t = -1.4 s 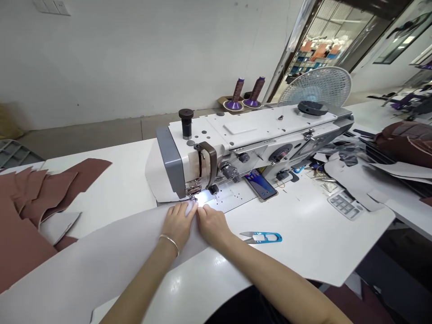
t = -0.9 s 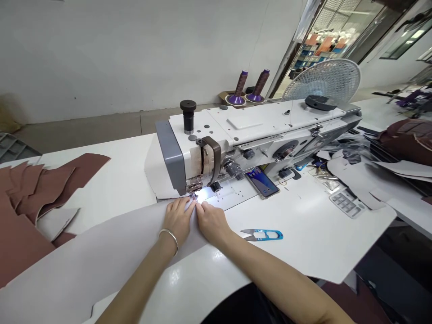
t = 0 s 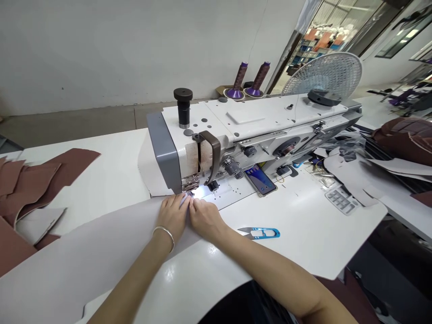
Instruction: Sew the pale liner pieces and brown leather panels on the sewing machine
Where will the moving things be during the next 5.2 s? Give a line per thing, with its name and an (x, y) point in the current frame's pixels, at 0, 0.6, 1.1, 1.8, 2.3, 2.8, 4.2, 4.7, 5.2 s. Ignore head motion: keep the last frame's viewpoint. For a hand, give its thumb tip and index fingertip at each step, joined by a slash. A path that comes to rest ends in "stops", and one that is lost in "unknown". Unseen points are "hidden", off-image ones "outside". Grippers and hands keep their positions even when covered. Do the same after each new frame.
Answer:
long pale-backed brown leather panel: (91, 254) (91, 247) (95, 224) (123, 181) (122, 179) (121, 175) (131, 177) (132, 187) (132, 196)
left hand: (184, 206)/(190, 198) (184, 205)/(188, 197) (180, 205)/(186, 196) (175, 203)/(185, 196) (186, 211)/(191, 203) (186, 212)/(193, 202) (184, 205)/(185, 200) unknown

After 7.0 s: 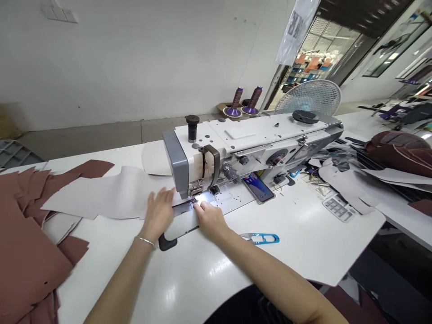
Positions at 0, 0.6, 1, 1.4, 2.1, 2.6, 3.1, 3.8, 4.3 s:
long pale-backed brown leather panel: (118, 195) (131, 236) (188, 268) (191, 273) (191, 278) (192, 279) (190, 279) (192, 268) (189, 255)

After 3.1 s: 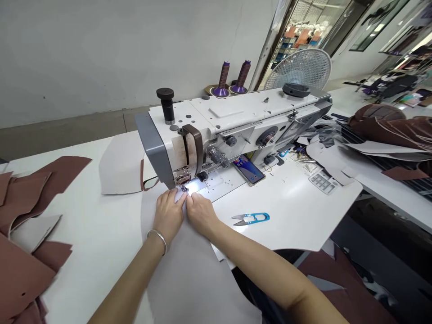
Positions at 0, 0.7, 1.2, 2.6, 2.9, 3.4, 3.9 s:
long pale-backed brown leather panel: (186, 265) (187, 255) (183, 244) (166, 213) (160, 203) (155, 197) (154, 195)

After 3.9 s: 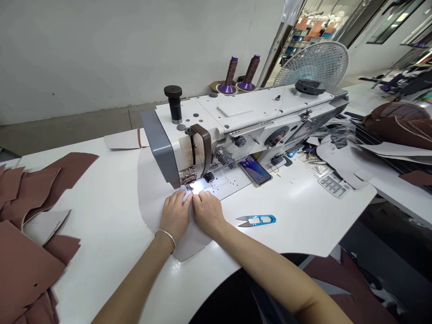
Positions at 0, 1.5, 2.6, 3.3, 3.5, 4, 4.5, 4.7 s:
long pale-backed brown leather panel: (159, 193) (155, 183) (147, 180) (151, 174) (149, 170) (147, 170) (144, 164) (142, 165)
left hand: (185, 203)/(192, 195) (184, 201)/(190, 192) (189, 206)/(191, 197) (183, 200)/(189, 196) (184, 201)/(189, 195) (183, 200)/(188, 194) (177, 198)/(185, 189) (178, 198)/(185, 188)

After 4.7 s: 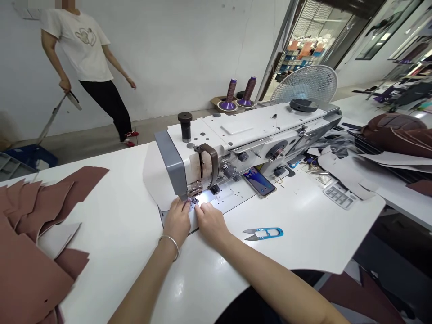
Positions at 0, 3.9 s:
long pale-backed brown leather panel: (153, 178) (159, 167)
pale-backed brown leather panel: (28, 274) outside
left hand: (184, 211)/(191, 200) outside/(7, 311)
right hand: (202, 214)/(198, 215) (219, 239)/(224, 243)

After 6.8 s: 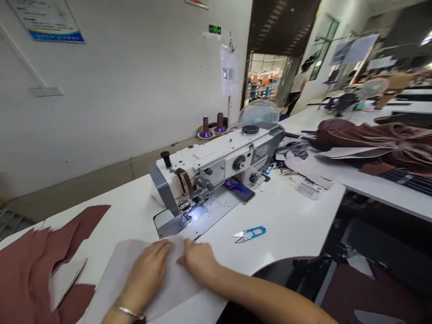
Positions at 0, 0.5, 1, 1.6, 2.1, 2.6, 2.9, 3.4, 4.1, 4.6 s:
pale-backed brown leather panel: (138, 279) (141, 272) (143, 276) (140, 269) stops
left hand: (156, 257)/(169, 244) (179, 234)/(187, 224) (179, 238)/(189, 225) (181, 235)/(189, 226) (183, 232)/(191, 221) (183, 234)/(189, 223) (183, 233)/(188, 222) (183, 229)/(188, 219) (184, 230)/(188, 221) (181, 234)/(189, 222)
right hand: (177, 262)/(185, 251) (194, 232)/(192, 232) (196, 229)/(195, 232) (196, 230)/(195, 233) (195, 231)/(194, 232) (195, 230)/(194, 233) (194, 231)/(192, 232) (195, 228)/(193, 229) (194, 230)/(191, 228) (197, 226)/(196, 230)

